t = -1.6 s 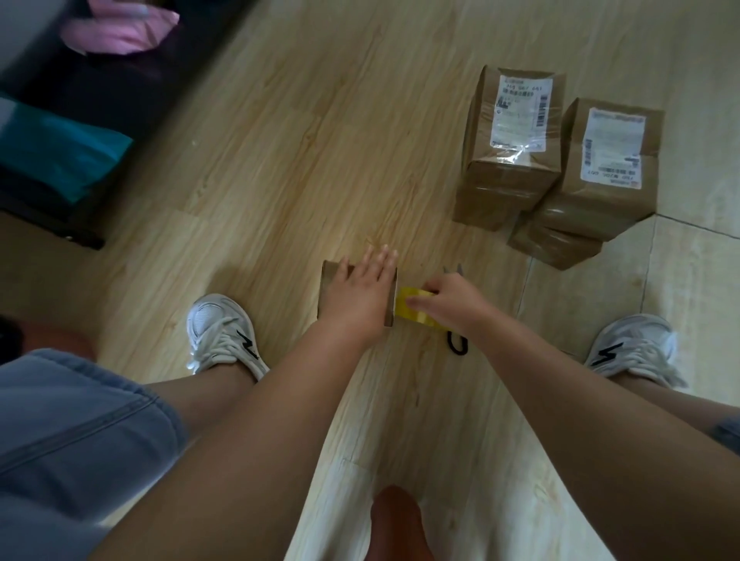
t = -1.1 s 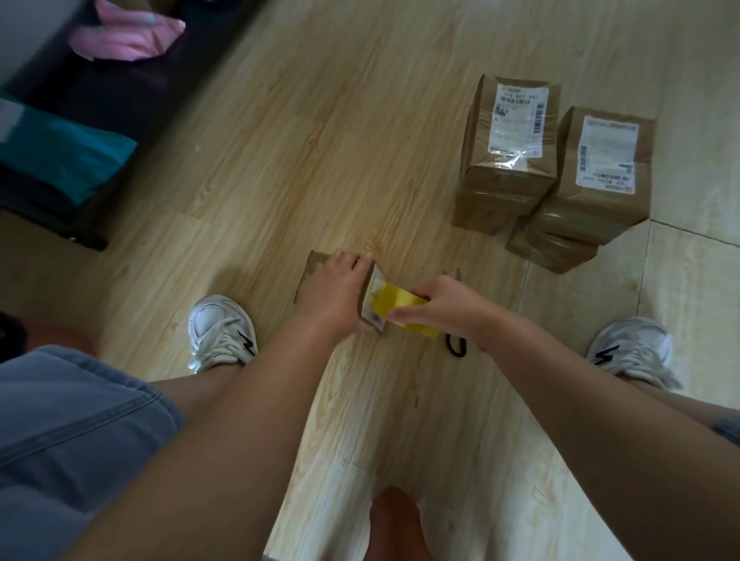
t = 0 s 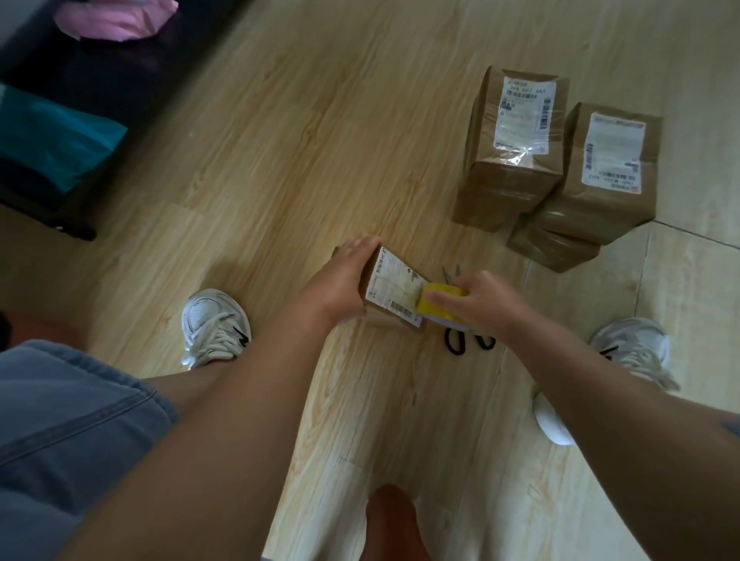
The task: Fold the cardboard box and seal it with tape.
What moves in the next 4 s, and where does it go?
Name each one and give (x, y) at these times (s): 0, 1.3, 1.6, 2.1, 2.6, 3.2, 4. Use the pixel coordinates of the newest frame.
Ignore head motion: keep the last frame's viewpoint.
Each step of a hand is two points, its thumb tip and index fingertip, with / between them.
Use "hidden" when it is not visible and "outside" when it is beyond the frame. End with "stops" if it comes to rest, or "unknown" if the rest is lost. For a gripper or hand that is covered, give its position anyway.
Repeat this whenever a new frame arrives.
small cardboard box: (379, 286) (355, 286) (348, 288) (346, 287) (342, 282) (352, 287) (368, 295)
yellow tape roll: (446, 307) (439, 297) (437, 300) (419, 302) (418, 306) (424, 304) (468, 315)
left hand: (372, 309)/(379, 234) (333, 297)/(346, 242) (317, 297)/(339, 246) (328, 296)/(335, 238) (373, 312)/(375, 253) (365, 320)/(374, 243) (365, 323)/(365, 239)
right hand: (427, 293)/(452, 313) (415, 277)/(448, 298) (413, 285)/(442, 302) (399, 286)/(424, 302) (396, 285)/(422, 301) (408, 287)/(429, 305) (450, 282)/(464, 305)

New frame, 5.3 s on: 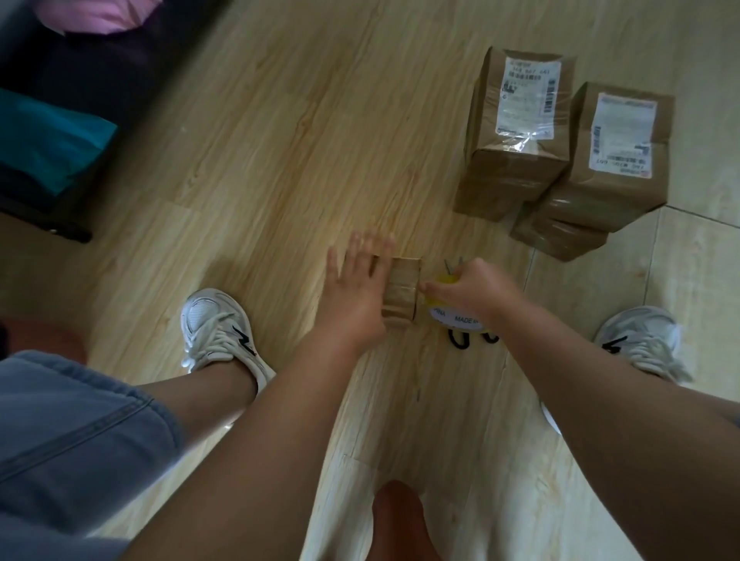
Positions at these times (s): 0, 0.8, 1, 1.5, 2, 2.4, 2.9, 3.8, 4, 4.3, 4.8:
small cardboard box: (379, 289) (357, 282) (372, 286) (381, 291) (385, 293) (376, 291) (374, 300) (372, 302) (371, 300) (369, 298) (355, 286)
yellow tape roll: (454, 304) (432, 303) (432, 297) (431, 294) (460, 313) (464, 313) (449, 312) (440, 312) (440, 310) (440, 313) (423, 273)
left hand: (386, 311)/(382, 231) (389, 313)/(393, 241) (396, 322)/(385, 236) (365, 323)/(368, 238) (361, 324)/(357, 239) (346, 325)/(341, 243) (344, 335)/(335, 257) (393, 321)/(377, 264) (390, 319)/(374, 263) (385, 309)/(383, 258) (376, 291)/(358, 242)
right hand: (419, 284)/(453, 298) (400, 291)/(436, 306) (405, 280)/(429, 298) (402, 284)/(445, 301) (424, 290)/(471, 310) (430, 292)/(477, 315) (420, 297)/(457, 307) (411, 299)/(446, 310) (412, 296)/(447, 308) (412, 302)/(445, 313) (413, 265)/(421, 261)

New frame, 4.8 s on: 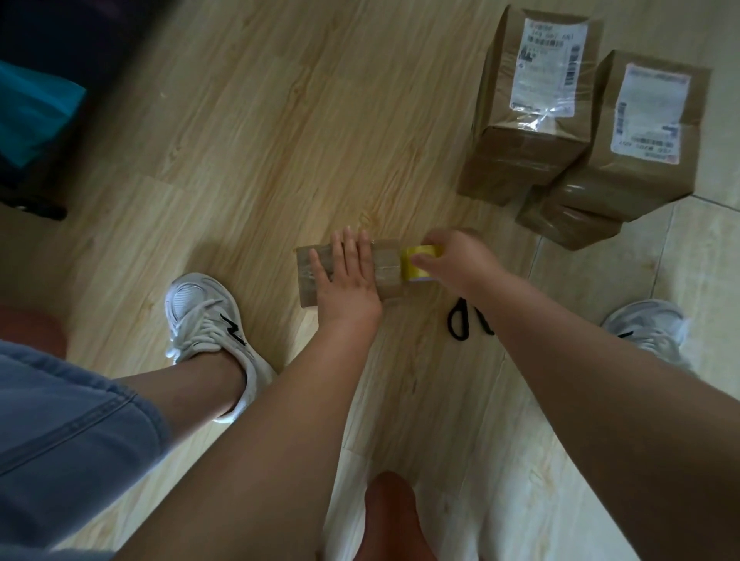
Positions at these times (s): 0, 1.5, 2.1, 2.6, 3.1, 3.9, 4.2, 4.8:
small cardboard box: (350, 274) (348, 275) (349, 280) (348, 277) (348, 274) (337, 283) stops
yellow tape roll: (423, 263) (427, 251) (427, 251) (427, 251) (427, 251) (421, 248) (413, 231) (419, 232)
black-handled scissors: (468, 307) (474, 297) (472, 297) (455, 336) (437, 308) (434, 299) (440, 304) (482, 298)
left hand: (373, 281)/(354, 228) (403, 284)/(388, 236) (382, 298)/(377, 245) (378, 298)/(377, 244) (379, 296)/(379, 243) (395, 236)/(401, 237) (400, 234)/(402, 238) (415, 243)/(411, 234)
right hand: (413, 254)/(421, 250) (467, 311)/(482, 320) (446, 313)/(456, 320) (434, 321)/(448, 355) (414, 293)/(433, 330) (411, 303)/(438, 336) (417, 311)/(447, 336) (470, 315)/(495, 316)

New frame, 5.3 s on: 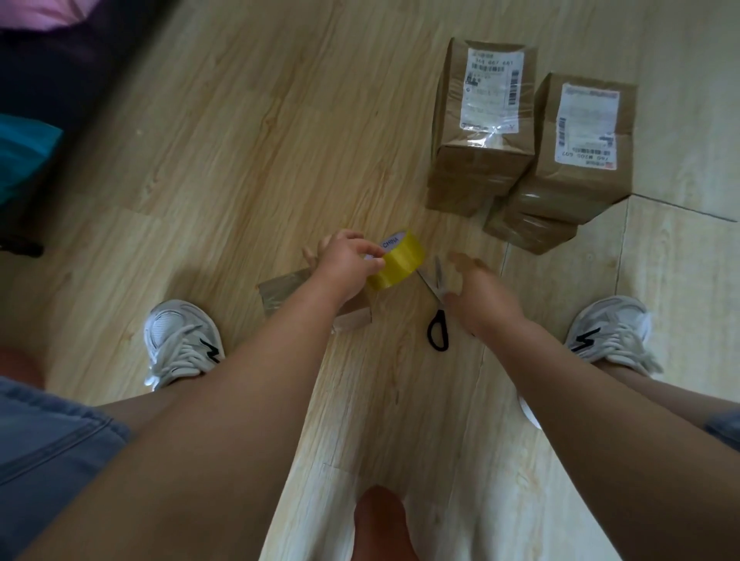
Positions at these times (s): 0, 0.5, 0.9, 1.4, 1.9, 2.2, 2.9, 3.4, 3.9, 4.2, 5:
small cardboard box: (314, 298) (314, 298) (314, 298) (314, 298) (314, 298) (314, 298) (343, 274) (366, 164) (366, 10) (379, 25) outside
yellow tape roll: (394, 259) (422, 269) (428, 268) (428, 277) (425, 271) (448, 284) (453, 313) (488, 369) stops
left hand: (382, 256)/(384, 252) (369, 245)/(375, 230) (400, 265)/(397, 259) (402, 260)/(403, 266) (393, 252)/(393, 256) (354, 250)/(340, 208) (365, 292)/(337, 214) (400, 190)/(326, 26) (483, 19)/outside (466, 33)/outside outside
right hand: (449, 292)/(452, 257) (425, 281)/(434, 252) (420, 280)/(440, 259) (412, 294)/(437, 276) (406, 294)/(433, 276) (436, 303)/(452, 274) (454, 318)/(447, 309) (427, 23)/outside outside outside outside

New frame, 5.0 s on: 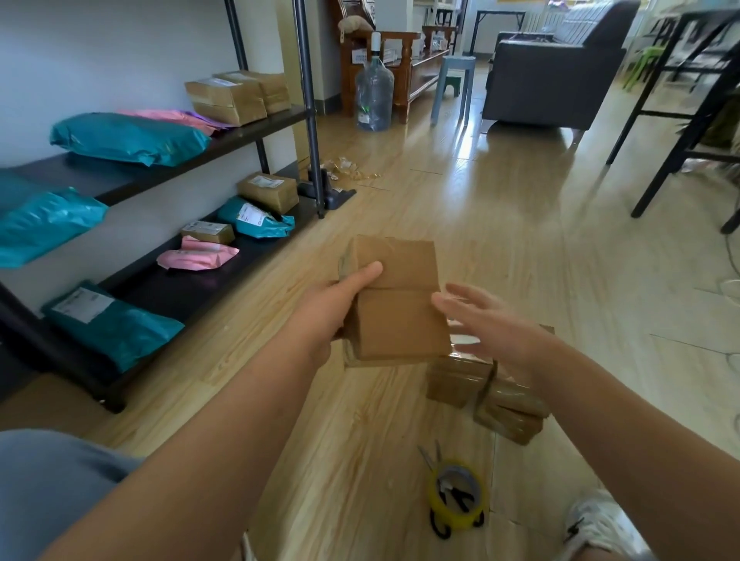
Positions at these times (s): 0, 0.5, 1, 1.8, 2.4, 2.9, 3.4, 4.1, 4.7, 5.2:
small cardboard box: (393, 301) (421, 285) (426, 303) (422, 339) (429, 315) (432, 340) (427, 346) (406, 319) (410, 322) (403, 315)
left hand: (384, 262)/(368, 284) (400, 298)/(377, 270) (420, 316)/(377, 258) (406, 321)/(407, 293) (409, 309)/(400, 266) (399, 319)/(399, 303) (394, 319)/(394, 308) (360, 281)/(363, 302) (377, 290)/(380, 320) (359, 276)/(364, 314)
right hand: (429, 293)/(437, 286) (447, 298)/(431, 287) (432, 291)/(449, 272) (429, 299)/(434, 288) (447, 277)/(448, 263) (450, 282)/(443, 287) (452, 289)/(440, 298) (441, 300)/(436, 294) (450, 275)/(440, 316) (436, 309)/(438, 307)

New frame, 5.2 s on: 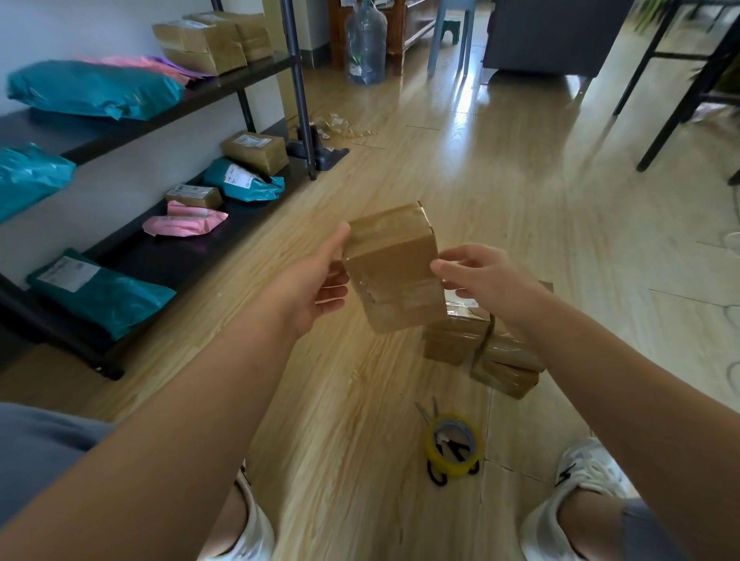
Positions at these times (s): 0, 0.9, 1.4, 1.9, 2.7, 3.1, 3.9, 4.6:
small cardboard box: (394, 267) (399, 283) (412, 279) (412, 270) (412, 321) (412, 319) (420, 325) (376, 351)
left hand: (349, 229)/(356, 271) (383, 263)/(362, 256) (379, 306)/(394, 230) (377, 263)/(377, 271) (405, 296)/(392, 278) (403, 295)/(397, 274) (402, 310)/(398, 288) (366, 342)/(352, 331)
right hand: (430, 262)/(433, 261) (445, 262)/(437, 289) (460, 239)/(442, 284) (446, 274)/(438, 271) (414, 284)/(440, 236) (415, 278)/(427, 260) (431, 262)/(426, 251) (409, 329)/(421, 330)

